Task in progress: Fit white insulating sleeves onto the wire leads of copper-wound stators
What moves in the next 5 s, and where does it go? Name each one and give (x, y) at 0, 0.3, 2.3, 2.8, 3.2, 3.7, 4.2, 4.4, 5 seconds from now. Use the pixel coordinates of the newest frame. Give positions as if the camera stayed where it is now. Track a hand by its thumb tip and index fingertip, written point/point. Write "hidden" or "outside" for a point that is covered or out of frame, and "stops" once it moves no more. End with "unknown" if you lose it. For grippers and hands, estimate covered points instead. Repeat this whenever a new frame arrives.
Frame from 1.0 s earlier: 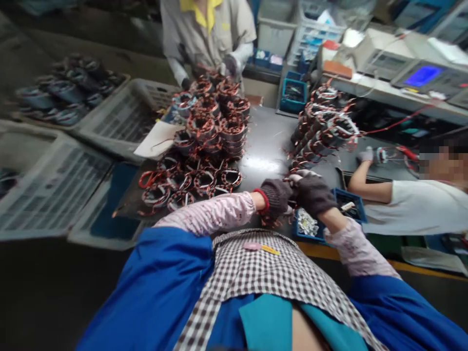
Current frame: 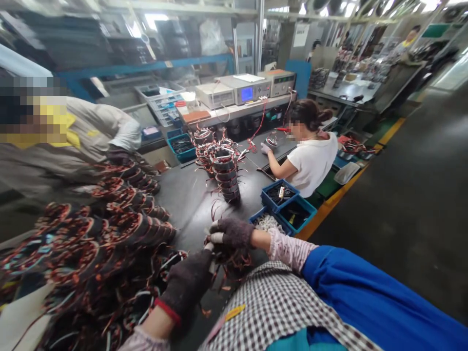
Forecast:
copper-wound stator: (223, 246) (221, 242) hidden hidden (203, 262) (203, 262) (203, 262) (203, 262) hidden
left hand: (209, 264)/(213, 257) (198, 252)/(199, 240) unknown
right hand: (208, 244)/(212, 243) (209, 246)/(214, 246) (261, 222)/(260, 223) (234, 236)/(233, 234) (227, 234)/(227, 234) (217, 240)/(220, 239) (221, 235)/(224, 234) (219, 236)/(220, 235) (225, 241)/(223, 232)

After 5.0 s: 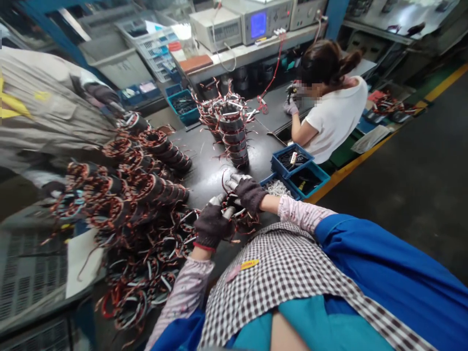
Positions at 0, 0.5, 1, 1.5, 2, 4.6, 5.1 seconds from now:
copper-wound stator: (235, 203) (239, 205) (240, 206) (236, 206) (237, 208) (246, 201) (244, 202)
left hand: (230, 207)/(227, 196) (227, 199)/(222, 189) (234, 201)/(232, 202) (225, 204)/(225, 205) (232, 202)/(230, 201) (239, 198)/(233, 189) unknown
right hand: (233, 201)/(231, 193) (243, 201)/(235, 192) stops

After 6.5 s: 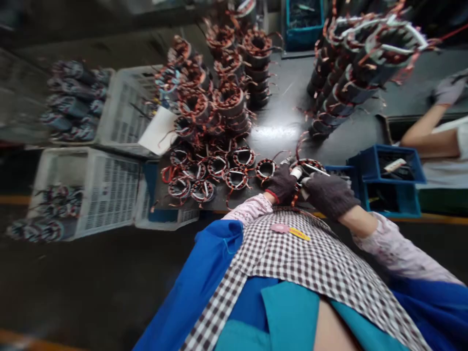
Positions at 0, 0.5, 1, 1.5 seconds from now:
copper-wound stator: (309, 175) (314, 172) (305, 175) (297, 181)
right hand: (305, 190)/(308, 193) (308, 192)/(305, 188) (320, 178)/(317, 173) (299, 169)/(291, 166)

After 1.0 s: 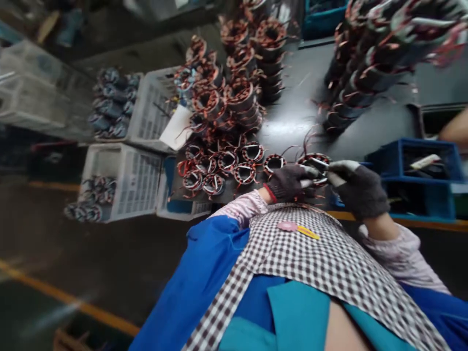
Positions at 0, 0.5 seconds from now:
copper-wound stator: (315, 170) (307, 176)
left hand: (310, 181)/(318, 177) (303, 184)/(300, 182)
right hand: (331, 172)/(329, 167) (309, 163)/(301, 161)

